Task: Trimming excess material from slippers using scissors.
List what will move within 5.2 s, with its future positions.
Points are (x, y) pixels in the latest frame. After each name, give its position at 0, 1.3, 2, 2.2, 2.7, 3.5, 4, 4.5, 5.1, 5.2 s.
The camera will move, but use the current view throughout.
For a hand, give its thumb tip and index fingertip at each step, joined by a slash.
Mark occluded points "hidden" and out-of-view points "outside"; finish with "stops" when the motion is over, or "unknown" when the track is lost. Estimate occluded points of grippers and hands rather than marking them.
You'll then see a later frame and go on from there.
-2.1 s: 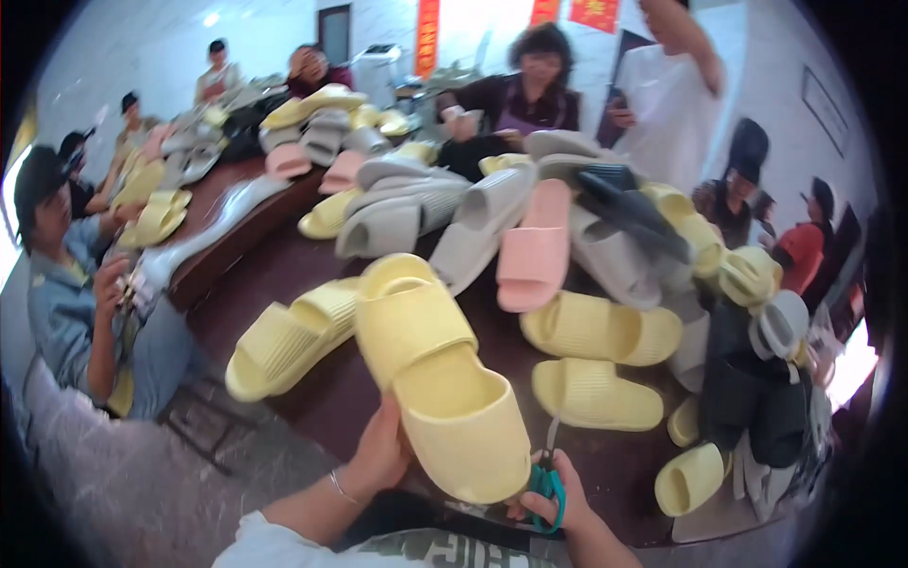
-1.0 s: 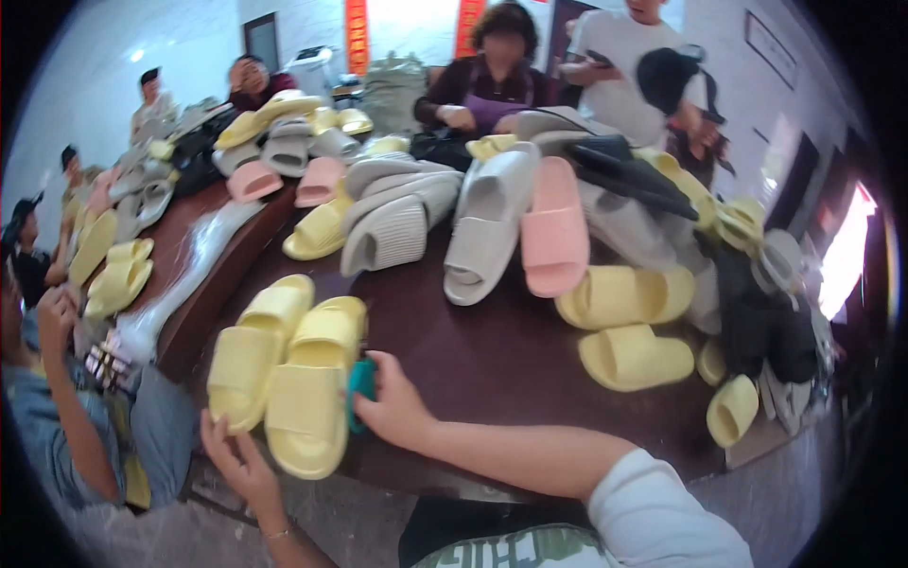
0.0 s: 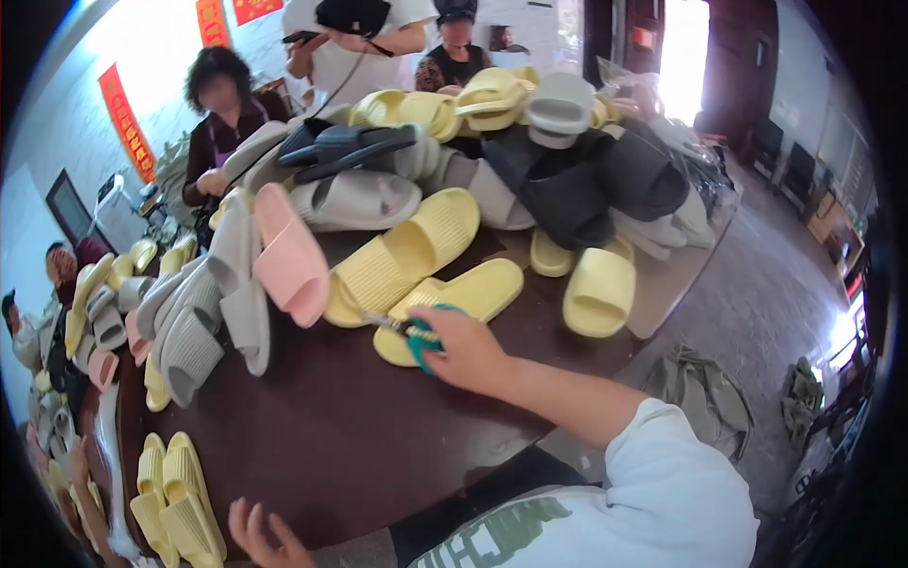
teal-handled scissors: (416, 332) (468, 296) (491, 314) (476, 348) (464, 404) (319, 385) (324, 418) (362, 384) (374, 360) (374, 355)
nested pair of yellow slippers: (402, 256) (391, 273) (416, 425) (409, 427) (407, 455) (271, 495) (213, 478) (204, 479) stops
pink slipper: (291, 256) (291, 256) (291, 256) (291, 256) (309, 367) (307, 376) (339, 387) (381, 361) (393, 359) (393, 358)
nested pair of grey slippers: (238, 281) (238, 281) (238, 281) (238, 281) (238, 281) (238, 281) (238, 281) (238, 281) (249, 277) (272, 300)
left hand: (269, 522)/(248, 513) (390, 313)/(361, 313) (346, 456)/(314, 438) (291, 437)/(271, 430) (326, 435)/(311, 422) (302, 545)/(297, 520) (204, 537)/(183, 510) (293, 447)/(261, 411) (284, 303)/(263, 301) (295, 312)/(278, 321)
right hand: (422, 354)/(411, 316) (475, 316)/(475, 286) (482, 328)/(484, 289) (473, 366)/(462, 326) (470, 427)/(439, 392) (335, 407)/(318, 371) (346, 425)/(323, 402) (379, 397)/(364, 371) (376, 370)/(366, 341) (375, 366)/(368, 336)

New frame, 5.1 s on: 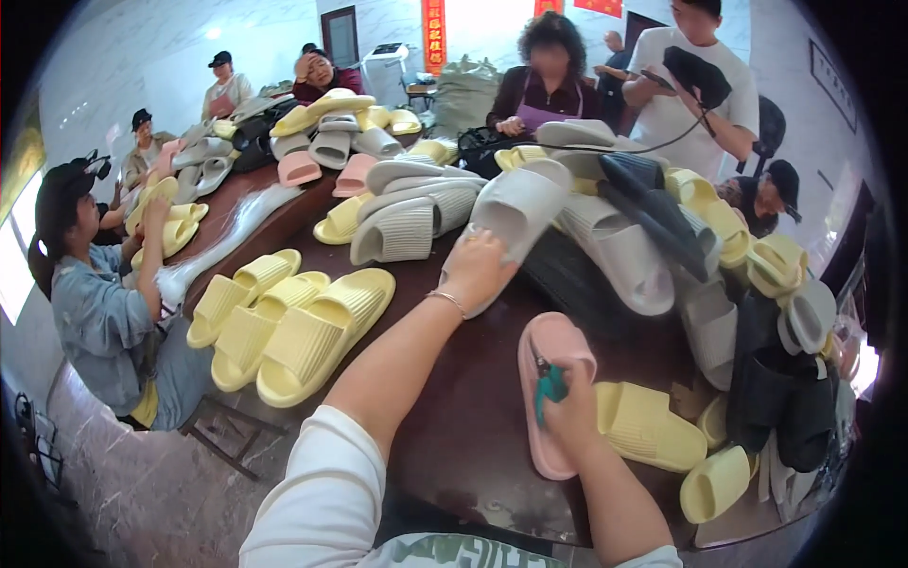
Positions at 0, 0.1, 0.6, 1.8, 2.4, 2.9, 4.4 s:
teal-handled scissors: (546, 379) (549, 376) (544, 382) (656, 318) (624, 409) (621, 407) (601, 454)
pink slipper: (556, 390) (557, 390) (553, 392) (544, 381) (546, 346) stops
nested pair of grey slippers: (508, 227) (515, 262) (405, 368) (362, 376) stops
light grey ribbed slipper: (627, 260) (627, 260) (627, 260) (626, 263) (559, 336) (564, 331) (529, 369)
light grey ribbed slipper: (585, 220) (585, 220) (585, 220) (580, 215) (508, 254) (511, 250) (491, 312)
left hand: (515, 270)/(498, 253) (520, 286)/(500, 280) (425, 413)/(406, 391) (548, 465)/(554, 441) (549, 402)/(541, 377) (565, 444)/(562, 435) (542, 449)/(549, 438)
right hand: (538, 387)/(556, 361) (541, 384)/(559, 359) (534, 387)/(555, 363) (660, 294)/(663, 300) (592, 399)/(626, 385) (593, 396)/(626, 383) (550, 456)/(597, 424)

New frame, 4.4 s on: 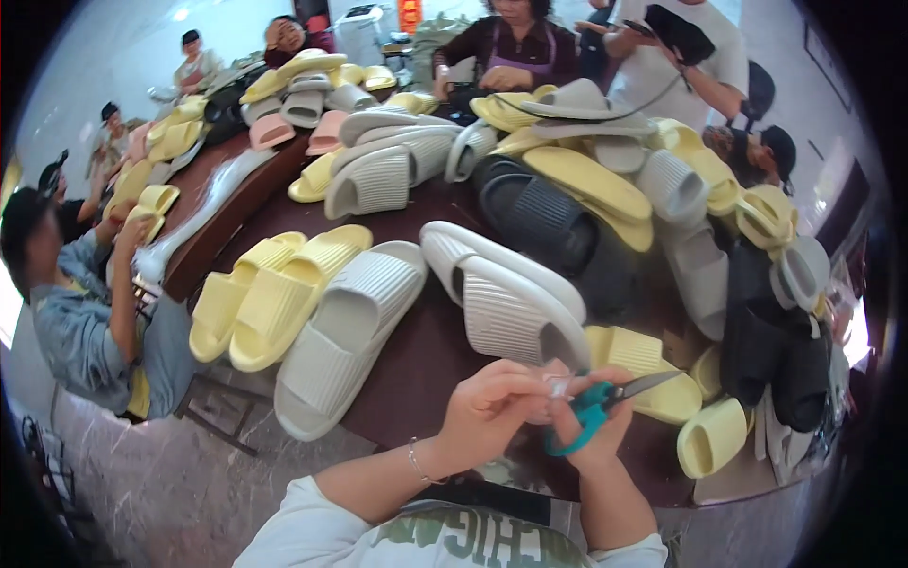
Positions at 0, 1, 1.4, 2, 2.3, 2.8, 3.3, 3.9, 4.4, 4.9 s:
teal-handled scissors: (596, 403) (527, 381) (549, 386) (597, 342) (593, 344) (612, 326) (633, 307) (639, 322) (598, 406) (679, 416)
light grey ribbed slipper: (518, 315) (457, 346) (463, 331) (517, 333) (512, 331) (532, 329) (549, 346) (562, 368) (501, 390) (666, 296)
light grey ribbed slipper: (475, 258) (452, 290) (457, 272) (444, 282) (439, 281) (435, 290) (409, 315) (417, 337) (380, 357) (446, 346)
left hand: (535, 399)/(542, 387) (415, 401)/(415, 395) (420, 364)/(413, 361) (380, 341)/(374, 342) (377, 336)/(374, 335) (382, 429)/(384, 426) (378, 465)/(383, 458) (446, 475)/(459, 424) (470, 442)/(467, 365) (397, 366)/(410, 336)
right hand: (544, 406)/(590, 372) (510, 384)/(526, 350) (526, 373)/(550, 347) (568, 350)/(584, 328) (563, 350)/(582, 327) (596, 332)/(592, 320) (600, 345)/(589, 326) (603, 359)/(591, 339) (580, 403)/(574, 388) (674, 394)/(681, 373)

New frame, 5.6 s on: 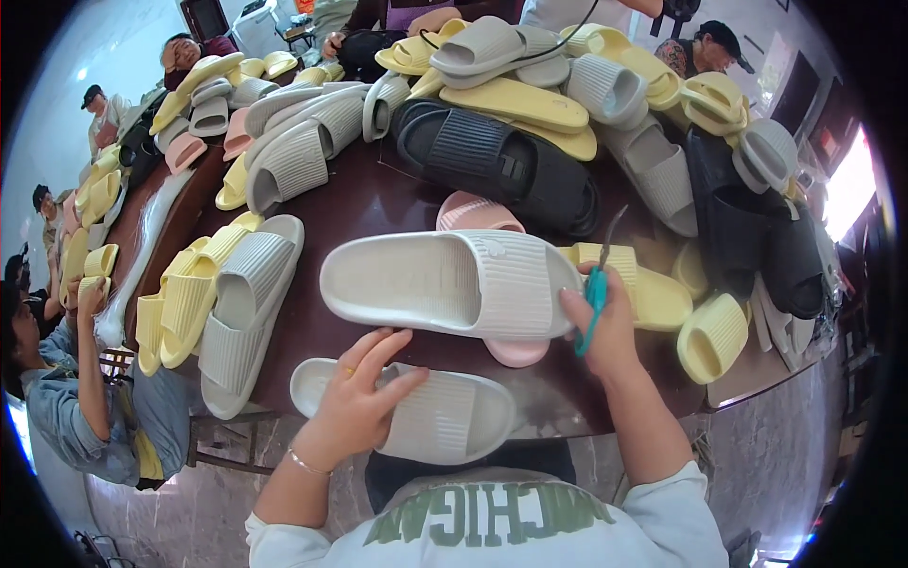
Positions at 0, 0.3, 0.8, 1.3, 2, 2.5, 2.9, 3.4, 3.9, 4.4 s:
teal-handled scissors: (596, 287) (569, 306) (560, 328) (560, 360) (560, 371) (561, 375) (544, 385) (561, 382) (555, 411) (560, 417)
light grey ribbed slipper: (454, 284) (453, 316) (360, 326) (365, 359) (357, 366) (354, 369) (358, 365) (313, 347) (302, 404) (307, 425)
light grey ribbed slipper: (411, 413) (411, 413) (467, 388) (477, 401) (470, 408) (466, 408) (470, 424) (450, 404) (450, 416) (466, 422)
left hand: (396, 396)/(423, 373) (432, 390)/(457, 373) (392, 408)/(399, 391) (389, 427)/(396, 398) (374, 435)/(388, 404) (374, 436)/(389, 408) (382, 439)/(380, 405) (365, 432)/(362, 396) (344, 447)/(323, 406) (363, 448)/(360, 420)
right hand: (565, 289)/(582, 268) (541, 317)/(558, 282) (550, 350)/(574, 283) (558, 396)/(575, 340) (566, 403)/(577, 354) (564, 410)/(579, 355) (543, 421)/(561, 368) (538, 425)/(574, 355) (564, 449)/(566, 383) (585, 450)/(568, 392)

